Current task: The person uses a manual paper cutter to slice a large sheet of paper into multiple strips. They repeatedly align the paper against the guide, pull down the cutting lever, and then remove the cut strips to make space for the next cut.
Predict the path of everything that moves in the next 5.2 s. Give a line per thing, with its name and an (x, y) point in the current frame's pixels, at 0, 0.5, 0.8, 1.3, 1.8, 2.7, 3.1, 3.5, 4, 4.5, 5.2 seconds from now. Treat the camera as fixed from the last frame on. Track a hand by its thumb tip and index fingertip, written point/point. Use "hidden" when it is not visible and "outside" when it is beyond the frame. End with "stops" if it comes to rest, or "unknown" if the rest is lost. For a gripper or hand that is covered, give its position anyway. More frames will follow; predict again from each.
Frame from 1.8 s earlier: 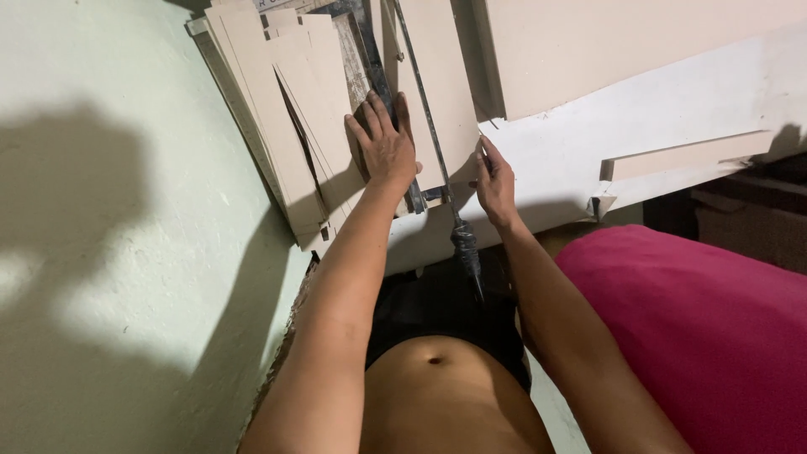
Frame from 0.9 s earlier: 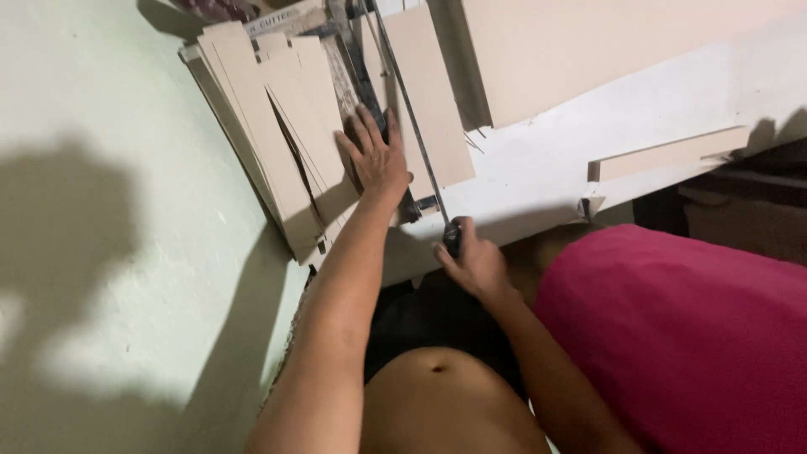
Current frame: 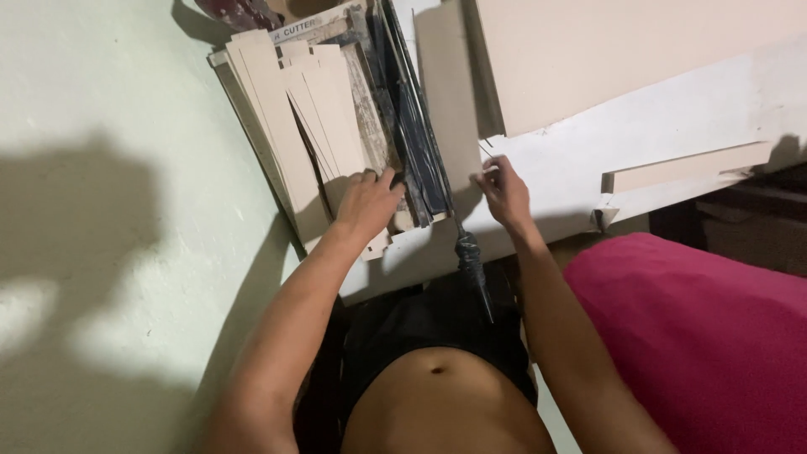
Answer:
beige paper sheet: (449, 101) (436, 142) (419, 114) (423, 114) (427, 122) (428, 109) (425, 133) (414, 130) (411, 119) (410, 120) (407, 125)
beige paper strip: hidden hidden hidden hidden hidden (387, 146) (331, 165) (326, 153) stops
left hand: (386, 204)/(395, 194) (402, 190)/(406, 173) (415, 174)/(405, 139) (422, 181)/(401, 127) (425, 183)/(407, 123) (404, 244)/(405, 242) (372, 229)/(380, 231) (403, 202)/(406, 187) (412, 172)/(409, 137) (411, 176)/(399, 113) (419, 173)/(402, 111)
right hand: (476, 177)/(485, 170) (473, 203)/(480, 197) (465, 181)/(460, 158) (473, 198)/(474, 180) (456, 256)/(469, 226) (461, 175)/(468, 164) (454, 204)/(458, 200) (439, 187)/(445, 171) (436, 170)/(435, 165) (455, 177)/(443, 161) (460, 271)/(475, 229)

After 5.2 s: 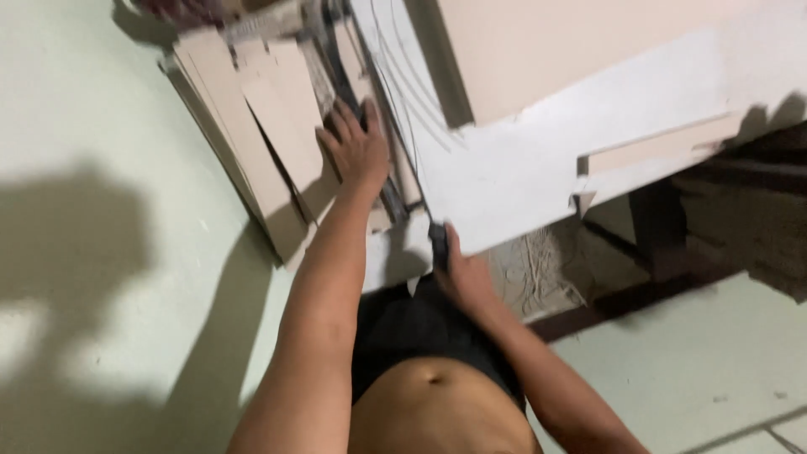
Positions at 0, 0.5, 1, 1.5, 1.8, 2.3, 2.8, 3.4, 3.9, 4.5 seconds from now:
beige paper sheet: (376, 111) (378, 105) (369, 129) (303, 121) (298, 127) (298, 135) (298, 135) (298, 135) hidden hidden
stack of beige paper strips: (258, 139) (258, 139) (258, 139) (258, 139) (258, 139) (258, 139) (258, 139) (258, 139) (280, 145) (278, 141)
thin paper trimmings: (406, 91) (406, 91) (406, 91) (406, 91) (406, 91) (399, 63) (446, 154) (590, 281) hidden hidden
left hand: (389, 160)/(365, 96) (394, 162)/(363, 95) (402, 194)/(408, 191) (344, 200)/(336, 179) (353, 215)/(331, 187) (366, 319)/(358, 301) (339, 339)/(333, 324) (334, 295)/(332, 301) (288, 205)/(246, 202) (281, 210)/(242, 202)
right hand: (438, 258)/(450, 214) (439, 295)/(457, 226) (488, 305)/(476, 243) (545, 291)/(551, 246) (534, 249)/(533, 206) (411, 122)/(432, 82) (472, 190)/(473, 184) (557, 314)/(561, 291) (315, 196)/(332, 165) (286, 181)/(324, 170)

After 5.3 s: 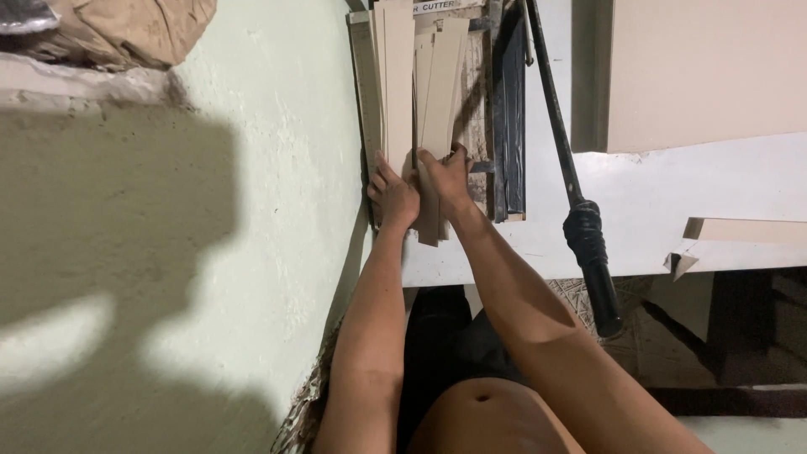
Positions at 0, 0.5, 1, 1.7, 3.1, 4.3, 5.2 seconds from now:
stack of beige paper strips: (416, 120) (412, 123) (414, 123) (405, 112) (412, 220) (419, 126) (419, 123)
left hand: (409, 170)/(376, 156) (403, 167)/(375, 159) (411, 170)/(378, 157) (398, 125)/(374, 136) (449, 265)/(409, 234) (447, 166)/(395, 137) (434, 159)/(394, 133)
right hand: (417, 145)/(452, 143) (422, 167)/(446, 153) (438, 176)/(465, 138) (405, 139)/(430, 124) (419, 300)/(438, 231) (437, 163)/(446, 167) (684, 140)/(667, 73)

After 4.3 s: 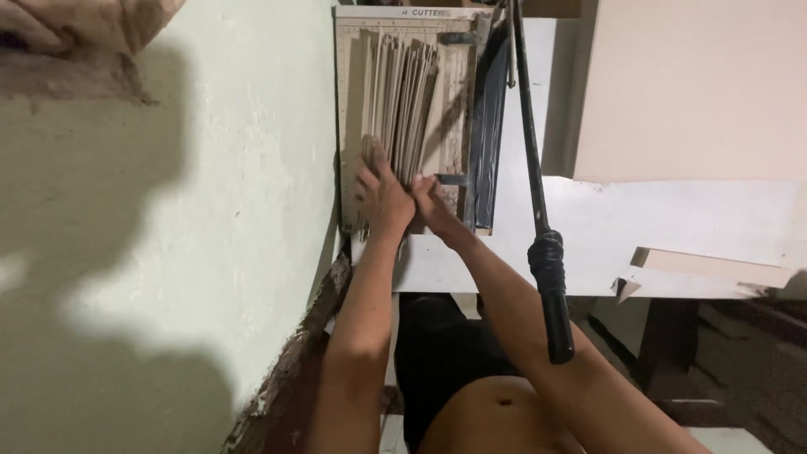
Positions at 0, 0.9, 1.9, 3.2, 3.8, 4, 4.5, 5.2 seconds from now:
stack of beige paper strips: (396, 132) (394, 128) (403, 147) (395, 137) (395, 129) (379, 120) (373, 133) (374, 115)
left hand: (421, 178)/(371, 142) (408, 168)/(370, 138) (441, 187)/(359, 108) (416, 167)/(359, 137) (412, 169)/(371, 145) (401, 170)/(359, 134) (399, 154)/(349, 117) (409, 165)/(339, 118)
right hand: (411, 175)/(419, 177) (644, 187)/(635, 121) (430, 169)/(379, 72) (408, 111)/(389, 42) (397, 180)/(354, 137) (391, 174)/(346, 124) (397, 156)/(354, 119) (417, 124)/(436, 32)

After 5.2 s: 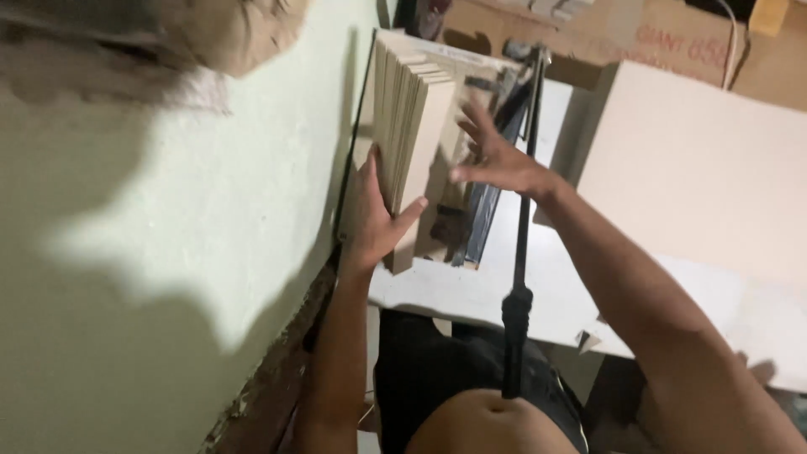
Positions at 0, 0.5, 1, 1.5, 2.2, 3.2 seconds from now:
stack of beige paper strips: (406, 154) (416, 191) (412, 159) (413, 167) (711, 389) outside
left hand: (428, 206)/(372, 149) (434, 203)/(398, 147) (422, 218)/(366, 177) (423, 209)/(374, 174) (578, 324)/(699, 325) outside
right hand: (447, 174)/(480, 97) (431, 205)/(404, 136) (560, 239)/(599, 121) (602, 311)/(656, 245) (780, 359)/(717, 306) (804, 190)/(753, 143)

